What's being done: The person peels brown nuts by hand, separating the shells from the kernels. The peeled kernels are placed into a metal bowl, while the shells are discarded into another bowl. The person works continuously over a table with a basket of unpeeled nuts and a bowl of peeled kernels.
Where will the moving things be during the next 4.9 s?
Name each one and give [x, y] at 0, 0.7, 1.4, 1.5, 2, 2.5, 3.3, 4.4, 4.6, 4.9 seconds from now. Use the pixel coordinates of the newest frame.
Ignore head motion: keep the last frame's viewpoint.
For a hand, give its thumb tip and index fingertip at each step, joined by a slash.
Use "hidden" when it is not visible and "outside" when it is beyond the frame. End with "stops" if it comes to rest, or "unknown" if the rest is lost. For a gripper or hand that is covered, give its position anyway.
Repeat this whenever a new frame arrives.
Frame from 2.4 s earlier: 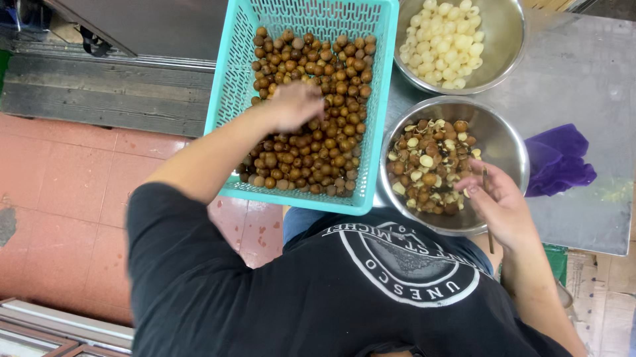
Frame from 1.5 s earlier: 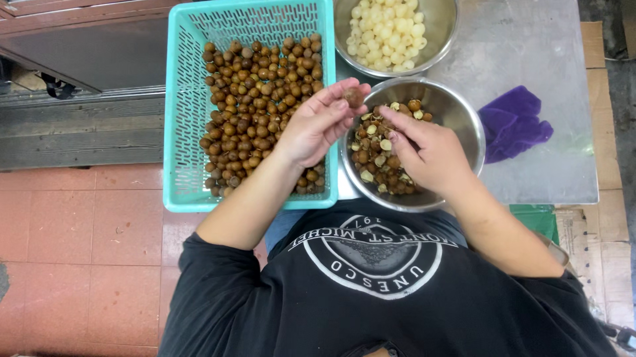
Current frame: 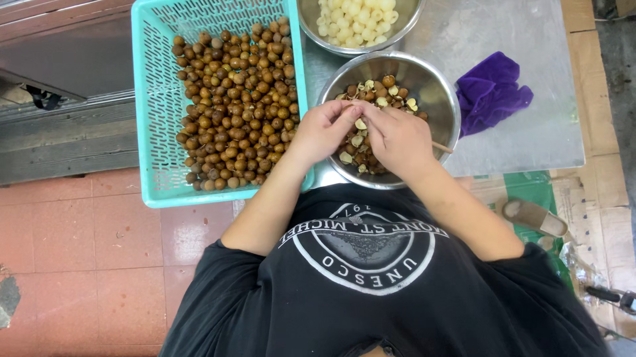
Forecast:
thin wooden-handled pitting tool: [437, 146] [403, 131] [373, 118] [374, 120] [453, 161] [465, 150] [374, 135] [380, 111] [376, 112] [385, 101]
longan fruit: [353, 109] [356, 115] [362, 111] [364, 113] [365, 114] [364, 119] [363, 133] [367, 116] stops
left hand: [357, 111]/[361, 109] [348, 109]/[365, 108] [356, 115]/[365, 97] [357, 119]/[365, 99] [358, 115]/[365, 110] [355, 120]/[360, 114] [361, 124]/[355, 136] [365, 119]/[371, 100] [364, 119]/[369, 103] [360, 117]/[365, 103]
right hand: [370, 121]/[359, 103] [385, 116]/[377, 92] [379, 123]/[372, 120] [376, 121]/[373, 118] [375, 126]/[384, 128] [377, 126]/[384, 124] [377, 140]/[374, 142] [374, 117]/[373, 108] [375, 117]/[377, 110] [379, 104]/[383, 98]

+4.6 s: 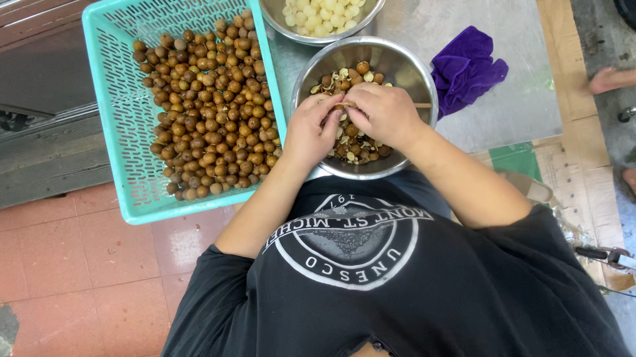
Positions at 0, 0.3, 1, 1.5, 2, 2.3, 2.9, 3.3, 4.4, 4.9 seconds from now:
thin wooden-handled pitting tool: [350, 105] [359, 93] hidden hidden hidden hidden [366, 118] hidden hidden [381, 166]
longan fruit: [341, 110] [344, 105] [328, 90] [335, 63] hidden hidden hidden hidden hidden hidden
longan fruit: hidden hidden hidden hidden hidden hidden [200, 44] [305, 95] [329, 104] [323, 113]
left hand: [339, 113]/[342, 96] [335, 111]/[338, 96] [328, 102]/[321, 83] [318, 97]/[319, 85] [203, 71]/[198, 65] [205, 56]/[202, 48] [205, 55]/[196, 41] [297, 101]/[304, 73] [313, 100]/[333, 96] [312, 108]/[331, 98]
right hand: [349, 110]/[350, 103] [353, 96]/[356, 90] [358, 111]/[352, 79] [348, 73]/[338, 46] [367, 52]/[360, 24] [370, 113]/[360, 89] [368, 128]/[358, 116] [349, 120]/[333, 95] [355, 121]/[338, 93] [384, 135]/[378, 140]

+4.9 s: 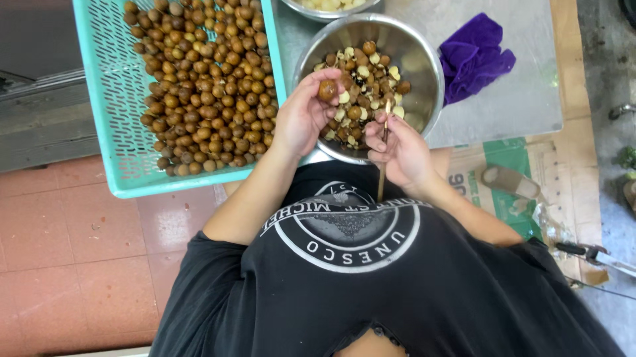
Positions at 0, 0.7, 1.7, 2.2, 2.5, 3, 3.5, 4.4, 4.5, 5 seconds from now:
thin wooden-handled pitting tool: [384, 151] [395, 129] [436, 125] hidden hidden hidden hidden [368, 97] [373, 96] [350, 90]
longan fruit: [327, 90] [335, 94] [341, 94] [339, 97] [344, 100] [338, 94] [337, 108] [335, 87] [335, 83] [336, 80]
left hand: [316, 85]/[337, 75] [321, 83]/[349, 78] [340, 94]/[349, 95] [328, 89]/[342, 81] [335, 94]/[331, 71] [332, 92]/[327, 74] [328, 97]/[332, 90] [331, 91]/[332, 79] [329, 90]/[330, 75] [332, 92]/[331, 68]
right hand: [389, 118]/[382, 123] [395, 92]/[375, 80] [358, 103]/[346, 84] [362, 109]/[344, 79] [359, 94]/[347, 80] [354, 105]/[337, 80] [360, 86]/[352, 78] [369, 105]/[374, 104] [364, 105]/[375, 102] [360, 99]/[355, 91]

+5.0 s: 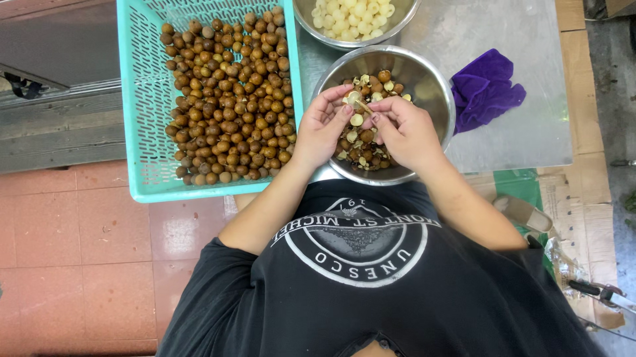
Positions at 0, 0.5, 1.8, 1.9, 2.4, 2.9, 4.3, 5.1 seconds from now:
thin wooden-handled pitting tool: [367, 109] [447, 150] [366, 132] [363, 124] [365, 127] [402, 157] [380, 96] [406, 118]
longan fruit: [354, 99] [356, 108] [355, 130] [350, 121] [351, 122] [353, 117] [364, 110] [361, 105]
left hand: [350, 110]/[350, 88] [350, 111]/[355, 104] [351, 114]/[345, 132] [347, 101]/[353, 128] [350, 99]/[349, 131] [349, 103]/[351, 132] [355, 116]/[361, 100] [356, 113]/[354, 97]
right hand: [375, 118]/[371, 110] [367, 122]/[370, 115] [367, 133]/[366, 138] [366, 125]/[366, 130] [366, 125]/[368, 132] [375, 122]/[369, 131] [374, 101]/[377, 97] [373, 114]/[358, 93]

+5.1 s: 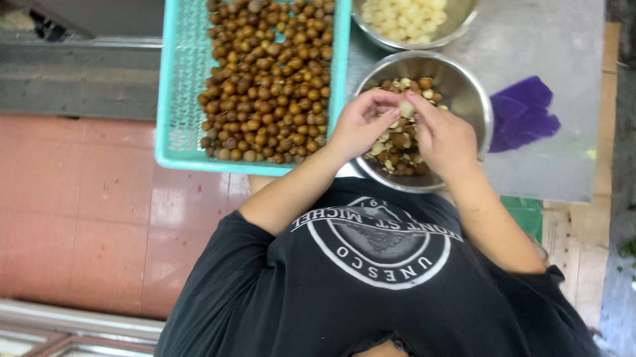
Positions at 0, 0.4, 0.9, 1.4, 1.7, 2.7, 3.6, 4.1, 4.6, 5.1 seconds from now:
thin wooden-handled pitting tool: [450, 128] [464, 143] hidden hidden hidden [489, 145] [420, 110] [421, 111] [496, 170] [503, 162]
longan fruit: [406, 107] [394, 113] hidden hidden hidden hidden hidden hidden hidden hidden
longan fruit: hidden hidden hidden hidden [370, 70] [399, 96] [404, 97] [407, 108] [392, 120] [404, 121]
left hand: [398, 114]/[399, 98] [387, 111]/[391, 101] [339, 55]/[349, 38] [333, 36]/[333, 28] [359, 68]/[378, 58] [395, 93]/[405, 88] [397, 102]/[409, 86] [405, 112]/[415, 93] [399, 93]/[396, 128] [401, 111]/[404, 111]
right hand: [418, 118]/[408, 94] [412, 121]/[394, 104] [453, 51]/[462, 22] [417, 133]/[407, 121] [411, 125]/[401, 106] [417, 112]/[408, 84] [425, 123]/[426, 113] [428, 121]/[427, 111] [413, 131]/[418, 126] [417, 129]/[422, 125]

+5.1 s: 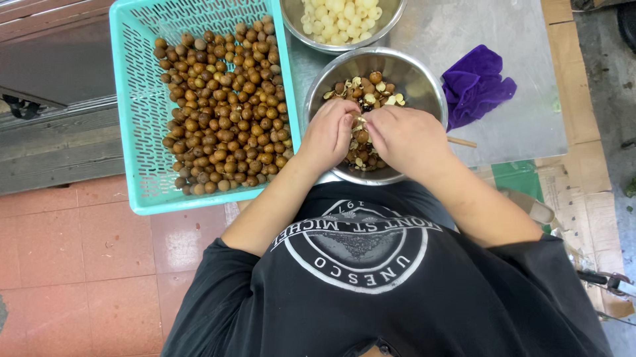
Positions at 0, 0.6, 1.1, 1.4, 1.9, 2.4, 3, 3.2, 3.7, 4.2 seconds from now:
thin wooden-handled pitting tool: [455, 141] [361, 128] [368, 121] [399, 109] [374, 100] [394, 95] [433, 124] [448, 135] hidden hidden
longan fruit: [357, 121] [352, 127] [349, 117] [357, 108] [363, 107] [353, 99] [349, 96] [354, 98] [357, 111] hidden
left hand: [350, 112]/[355, 111] [346, 109]/[348, 136] [346, 98]/[343, 129] [351, 117]/[356, 97] [352, 119]/[362, 98] [343, 101]/[355, 88] [343, 108]/[341, 90] [346, 108]/[343, 95] [349, 105]/[358, 94] [229, 103]/[226, 93]
right hand: [368, 127]/[371, 122] [365, 128]/[362, 138] [371, 121]/[366, 132] [384, 116]/[392, 120] [368, 107]/[368, 98] [377, 100]/[378, 96] [381, 109]/[381, 89] [374, 119]/[360, 86] [372, 117]/[357, 101] [386, 34]/[389, 2]

